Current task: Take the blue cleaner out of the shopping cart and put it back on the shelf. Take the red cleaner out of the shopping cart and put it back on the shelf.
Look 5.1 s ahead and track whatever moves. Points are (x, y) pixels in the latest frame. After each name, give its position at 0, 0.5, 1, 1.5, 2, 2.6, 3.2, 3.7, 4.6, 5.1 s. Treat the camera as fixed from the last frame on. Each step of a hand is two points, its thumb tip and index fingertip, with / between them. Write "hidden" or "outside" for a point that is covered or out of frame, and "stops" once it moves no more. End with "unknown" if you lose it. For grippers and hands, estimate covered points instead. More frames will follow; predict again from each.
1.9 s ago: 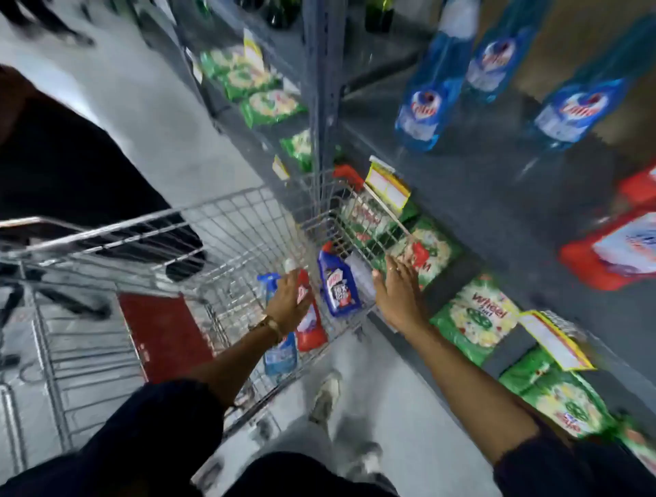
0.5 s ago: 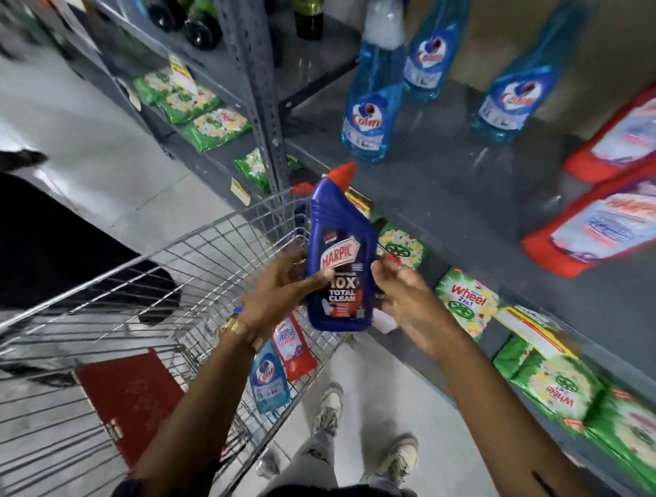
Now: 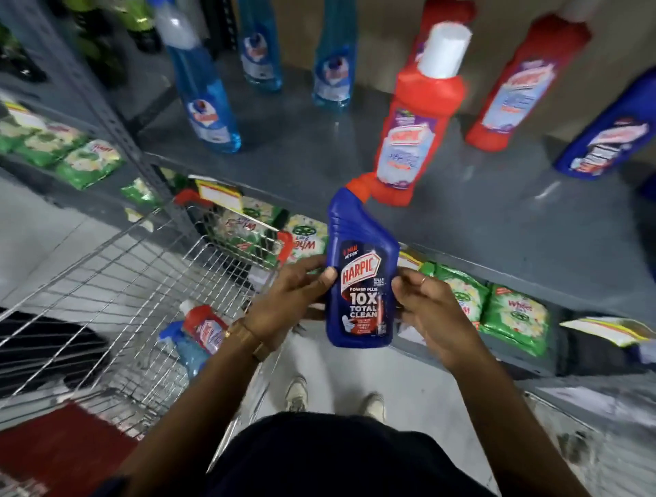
blue Harpic toilet cleaner bottle: (361, 277) (594, 230) (637, 216) stops
red Harpic cleaner bottle: (206, 328) (206, 328) (206, 328) (206, 328) (206, 328) (207, 334) (220, 323) (181, 257) (487, 175) (516, 155)
left hand: (333, 271)/(347, 262) (547, 234)/(572, 217) (606, 216)/(603, 203) (606, 222)/(599, 199) (323, 252)/(329, 245) (203, 341)/(208, 345) (226, 316)/(213, 316) (178, 252)/(170, 240) (472, 172)/(489, 158) (506, 159)/(503, 145)
right hand: (391, 281)/(378, 271) (606, 257)/(602, 236) (654, 240)/outside (655, 252)/(651, 236) (379, 261)/(370, 257) (236, 295)/(237, 291) (230, 293)/(228, 291) (196, 272)/(208, 276) (499, 206)/(484, 197) (529, 192)/(530, 173)

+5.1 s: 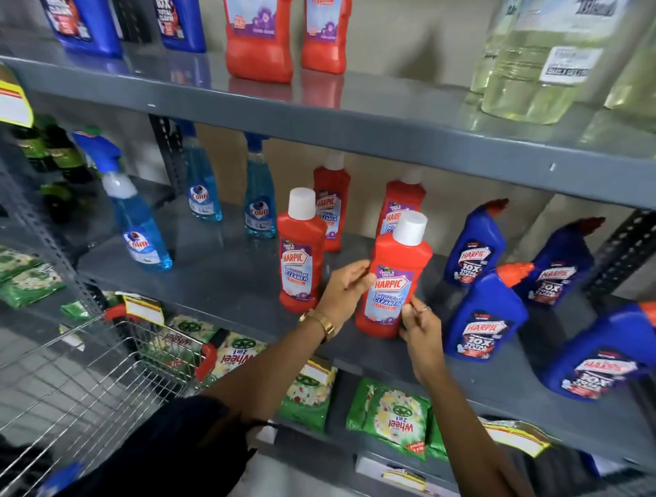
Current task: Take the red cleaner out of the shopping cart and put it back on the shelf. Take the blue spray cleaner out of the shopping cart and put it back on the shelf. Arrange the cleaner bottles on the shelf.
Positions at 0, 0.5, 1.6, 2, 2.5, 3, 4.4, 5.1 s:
red Harpic cleaner bottle: (394, 279) (401, 295) (401, 295) (401, 295) (401, 295) (401, 295) (401, 295) (409, 282)
blue Colin spray bottle: (59, 482) (59, 482) outside outside outside (95, 341) (220, 247) (221, 247)
left hand: (373, 283)/(374, 272) (352, 322)/(354, 308) outside outside (6, 484)/(12, 466) (107, 373)/(119, 351) (217, 295)/(186, 269) (245, 295)/(189, 264)
right hand: (403, 308)/(398, 293) (410, 347)/(407, 339) (109, 484)/(124, 491) (103, 482)/(118, 489) (82, 439)/(81, 435) (151, 362)/(143, 353) (264, 302)/(263, 313) (354, 314)/(411, 306)

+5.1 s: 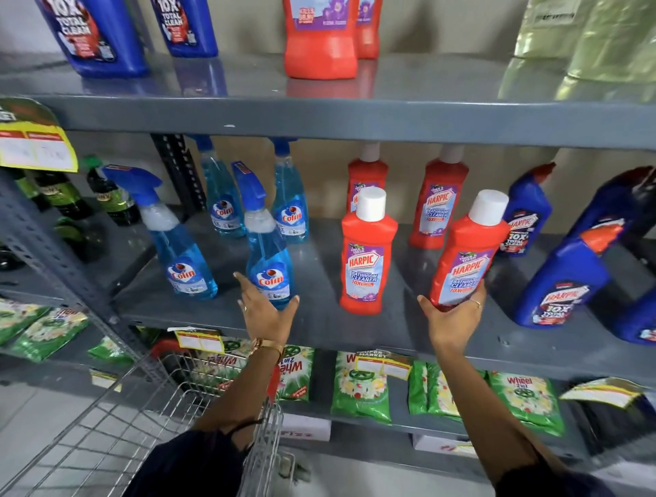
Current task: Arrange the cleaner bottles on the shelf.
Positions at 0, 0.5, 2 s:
left hand: (300, 296)/(236, 274) (421, 372)/(405, 332) (425, 360)/(403, 324)
right hand: (417, 297)/(474, 280) (421, 298)/(467, 296) (520, 327)/(615, 315)

